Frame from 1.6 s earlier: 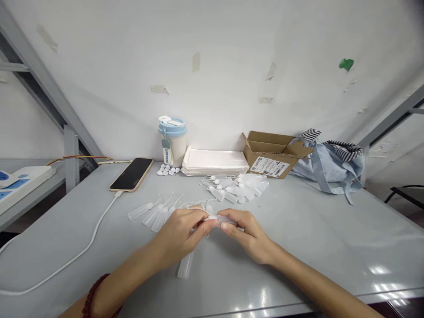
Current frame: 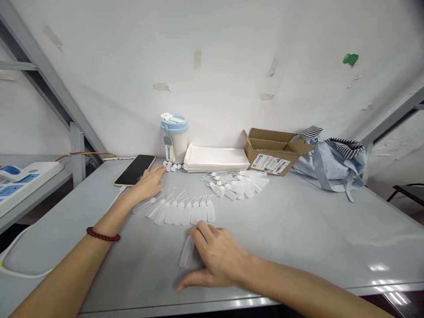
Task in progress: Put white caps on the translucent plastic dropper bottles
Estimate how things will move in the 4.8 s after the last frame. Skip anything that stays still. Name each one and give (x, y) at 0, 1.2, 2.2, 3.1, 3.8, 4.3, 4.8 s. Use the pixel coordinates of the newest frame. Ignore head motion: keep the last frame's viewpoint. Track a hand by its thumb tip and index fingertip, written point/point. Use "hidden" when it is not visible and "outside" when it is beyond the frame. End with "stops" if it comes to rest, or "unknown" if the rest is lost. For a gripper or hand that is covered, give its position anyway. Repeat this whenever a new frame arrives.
translucent dropper bottle: (187, 251) (225, 203) (223, 210) (224, 216) (225, 215) (225, 218) (223, 208)
small white cap: hidden (203, 197) (213, 204) (216, 214) (215, 212) (216, 216) (215, 212)
left hand: (159, 181)/(168, 170) (207, 195)/(204, 194) (214, 203)/(213, 201) (213, 215)/(215, 214) (213, 211)/(218, 217) (211, 214)/(222, 215) (215, 210)/(217, 216)
right hand: (174, 299)/(191, 242) (227, 218)/(218, 195) (219, 207)/(214, 220) (217, 210)/(218, 224) (218, 207)/(219, 225) (218, 206)/(216, 226) (218, 206)/(226, 225)

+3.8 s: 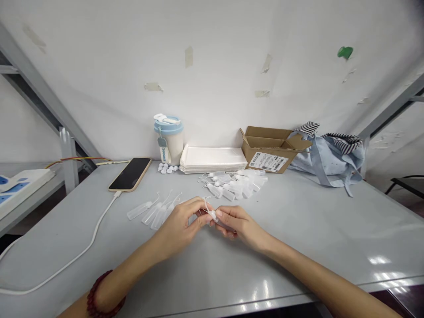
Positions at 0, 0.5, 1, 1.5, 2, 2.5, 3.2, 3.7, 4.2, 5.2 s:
translucent dropper bottle: (220, 221) (222, 224) (218, 220) (222, 221) (222, 222) (224, 222) (223, 218) (224, 219) (213, 209) (215, 203)
small white cap: (212, 215) (214, 218) (212, 214) (214, 214) (214, 217) (216, 216) (216, 214) (217, 214) (206, 208) (203, 203)
left hand: (211, 213)/(215, 220) (208, 217)/(220, 217) (213, 213)/(214, 219) (211, 214)/(218, 215) (211, 217)/(219, 217) (215, 217)/(218, 218) (215, 215)/(220, 212) (215, 216)/(220, 214) (209, 204)/(206, 219) (206, 201)/(203, 217)
right hand: (215, 209)/(217, 228) (215, 209)/(214, 229) (215, 209)/(224, 227) (214, 208)/(219, 224) (215, 208)/(219, 222) (216, 209)/(223, 222) (217, 207)/(223, 221) (217, 204)/(219, 218) (216, 206)/(214, 212) (221, 205)/(214, 200)

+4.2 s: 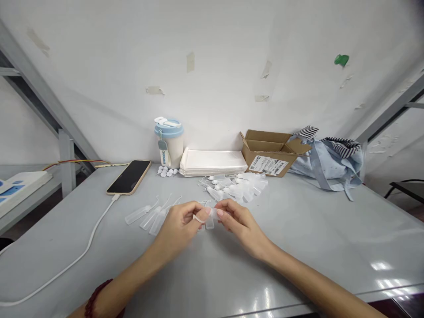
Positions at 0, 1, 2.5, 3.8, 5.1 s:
translucent dropper bottle: (215, 214) (216, 207) (246, 174) hidden hidden
small white cap: (207, 213) (204, 208) (239, 170) hidden hidden
left hand: (211, 208)/(207, 224) (207, 205)/(204, 222) (179, 183)/(184, 192) (173, 173)/(173, 168) (193, 207)/(196, 206)
right hand: (217, 210)/(215, 216) (223, 209)/(215, 204) (252, 174)/(246, 171) (215, 217)/(218, 223) (218, 220)/(211, 211)

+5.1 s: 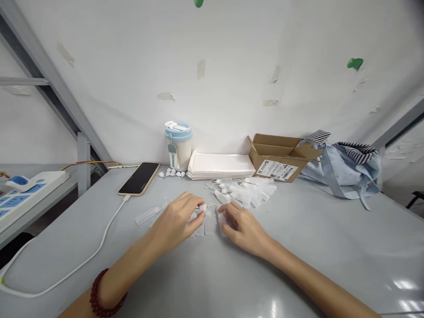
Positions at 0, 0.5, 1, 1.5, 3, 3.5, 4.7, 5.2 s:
translucent dropper bottle: (222, 223) (233, 216) (234, 218) (235, 225) (236, 233) (237, 235) (230, 211) (228, 215)
small white cap: (203, 208) (212, 215) (221, 219) (226, 222) (229, 229) (227, 235) (219, 213) (219, 217)
left hand: (201, 210)/(205, 209) (210, 218)/(215, 215) (221, 221)/(224, 222) (223, 227)/(229, 224) (227, 233)/(233, 231) (231, 226)/(223, 250) (221, 211)/(223, 224) (219, 221)/(223, 223)
right hand: (225, 225)/(219, 214) (230, 217)/(225, 214) (233, 215)/(230, 217) (232, 220)/(231, 226) (234, 221)/(233, 225) (232, 225)/(235, 229) (237, 211)/(230, 207) (236, 207)/(231, 216)

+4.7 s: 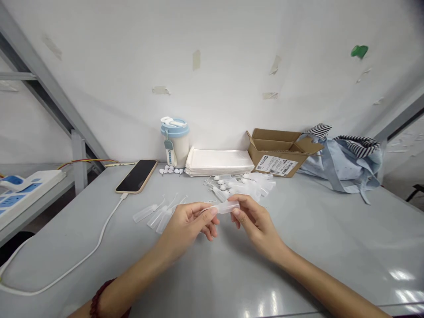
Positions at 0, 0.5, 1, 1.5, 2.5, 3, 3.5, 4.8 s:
translucent dropper bottle: (227, 208) (225, 211) (225, 213) (222, 213) (225, 210) (253, 178) hidden hidden
translucent dropper bottle: (207, 209) (207, 209) (207, 209) (207, 209) (207, 209) (207, 209) (207, 209) (208, 220)
left hand: (218, 208)/(220, 221) (216, 218)/(220, 219) (214, 220)/(213, 231) (218, 219)/(207, 240) (216, 214)/(214, 229) (163, 171)/(161, 169) (165, 178)/(166, 174) (168, 184)/(168, 185)
right hand: (234, 208)/(227, 203) (233, 204)/(229, 213) (232, 207)/(224, 212) (231, 209)/(223, 207) (235, 203)/(226, 206) (252, 177)/(250, 177) (220, 208)/(218, 211) (209, 215)/(209, 210)

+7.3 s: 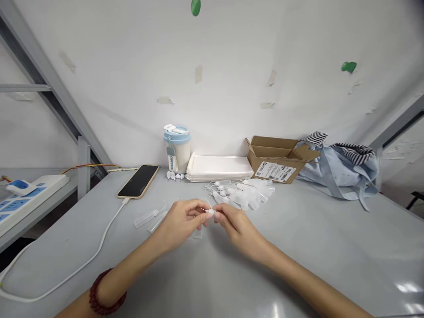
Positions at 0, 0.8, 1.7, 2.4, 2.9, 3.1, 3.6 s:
left hand: (213, 213)/(213, 214) (214, 216)/(216, 225) (211, 218)/(207, 229) (213, 219)/(203, 235) (213, 210)/(205, 235) (211, 207)/(209, 230) (208, 222)/(201, 235)
right hand: (215, 213)/(211, 221) (218, 210)/(218, 212) (217, 210)/(221, 222) (220, 211)/(223, 229) (224, 221)/(214, 212) (224, 221)/(215, 210) (218, 216)/(214, 228)

